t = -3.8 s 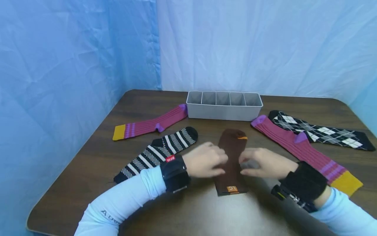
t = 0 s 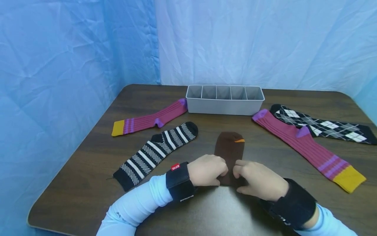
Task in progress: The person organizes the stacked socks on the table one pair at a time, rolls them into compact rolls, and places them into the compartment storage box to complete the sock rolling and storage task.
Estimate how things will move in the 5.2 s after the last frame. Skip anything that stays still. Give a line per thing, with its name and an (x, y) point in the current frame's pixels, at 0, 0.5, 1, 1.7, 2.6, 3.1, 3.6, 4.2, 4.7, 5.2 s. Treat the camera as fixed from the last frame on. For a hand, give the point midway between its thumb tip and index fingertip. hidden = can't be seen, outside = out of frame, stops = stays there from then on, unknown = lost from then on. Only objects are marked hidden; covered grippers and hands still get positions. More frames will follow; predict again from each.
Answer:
brown socks with orange accents: (230, 158) (232, 160) (230, 159) (233, 161) (232, 166) (233, 168) (232, 169) (231, 177) (234, 173) (231, 172)
left hand: (218, 181) (219, 174) (219, 175) (220, 178) (221, 171) (223, 182) (222, 178) (227, 172) (227, 178) (223, 172)
right hand: (237, 186) (238, 182) (237, 175) (237, 184) (237, 178) (239, 178) (240, 186) (236, 175) (236, 180) (237, 179)

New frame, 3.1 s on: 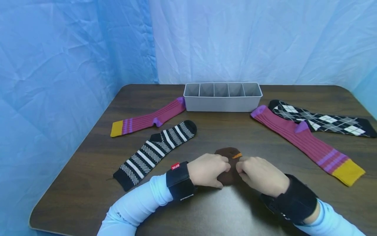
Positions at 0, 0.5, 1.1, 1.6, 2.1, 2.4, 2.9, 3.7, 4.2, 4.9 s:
brown socks with orange accents: (232, 165) (231, 167) (230, 174) (233, 170) (230, 169) (229, 169) (232, 168) (227, 159) (226, 155) (227, 148)
left hand: (222, 179) (222, 175) (226, 170) (226, 175) (222, 170) (222, 164) (228, 166) (226, 154) (227, 150) (225, 142)
right hand: (238, 175) (239, 183) (236, 173) (235, 177) (236, 177) (234, 171) (234, 167) (227, 163) (225, 157) (227, 151)

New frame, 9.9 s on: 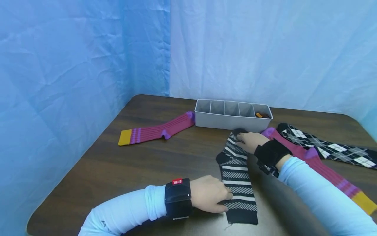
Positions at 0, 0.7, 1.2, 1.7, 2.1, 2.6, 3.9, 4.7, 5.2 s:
left hand: (226, 205) (237, 216) (230, 213) (230, 208) (229, 201) (230, 194) (226, 192) (226, 194) (227, 195)
right hand: (234, 140) (244, 212) (249, 216) (251, 219) (247, 215) (245, 199) (251, 206) (242, 205) (243, 205)

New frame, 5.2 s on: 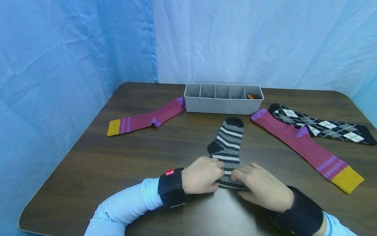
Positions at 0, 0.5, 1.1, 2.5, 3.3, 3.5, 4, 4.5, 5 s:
black and white striped socks: (227, 152) (227, 155) (226, 159) (227, 159) (227, 159) (227, 161) (230, 167) stops
left hand: (218, 180) (217, 185) (215, 181) (217, 180) (217, 181) (215, 181) (216, 180) (217, 188) (217, 186)

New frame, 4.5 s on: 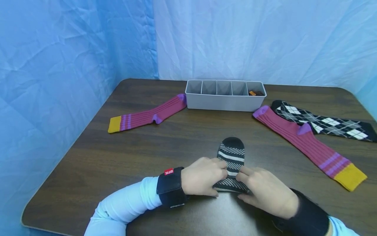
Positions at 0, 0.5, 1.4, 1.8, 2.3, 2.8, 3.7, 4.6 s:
black and white striped socks: (232, 164) (233, 165) (233, 169) (233, 168) (233, 168) (234, 170) (231, 177) (231, 176)
left hand: (219, 185) (219, 183) (222, 177) (222, 179) (219, 178) (225, 175) (220, 182) (224, 172)
right hand: (236, 188) (239, 187) (241, 179) (237, 183) stops

